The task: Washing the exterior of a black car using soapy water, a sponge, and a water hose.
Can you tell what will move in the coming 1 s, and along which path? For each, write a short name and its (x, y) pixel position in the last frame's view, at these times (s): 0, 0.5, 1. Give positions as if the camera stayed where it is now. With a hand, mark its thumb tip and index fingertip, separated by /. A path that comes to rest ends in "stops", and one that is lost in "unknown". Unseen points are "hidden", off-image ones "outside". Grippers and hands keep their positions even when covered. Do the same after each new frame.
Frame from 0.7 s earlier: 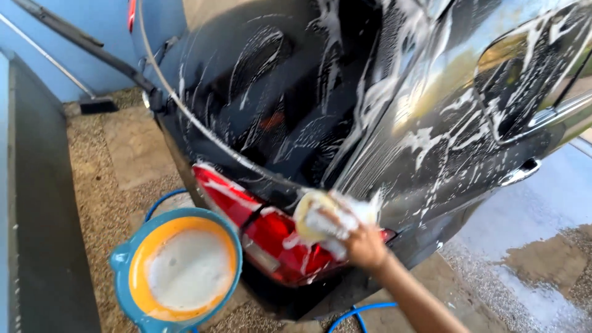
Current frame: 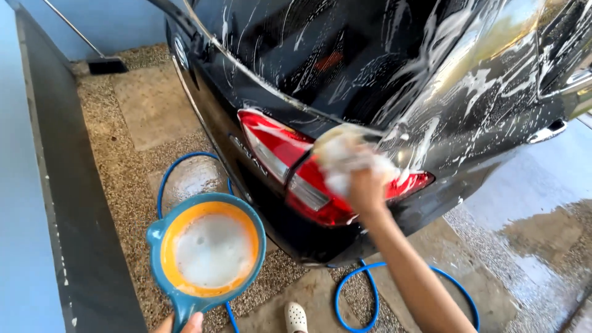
yellow soapy sponge: (346, 157) (271, 239) (319, 245)
teal and orange water dipper: hidden (260, 264) (274, 269)
right hand: (343, 174)/(341, 158) (283, 260)/(269, 237) (302, 250)/(286, 243)

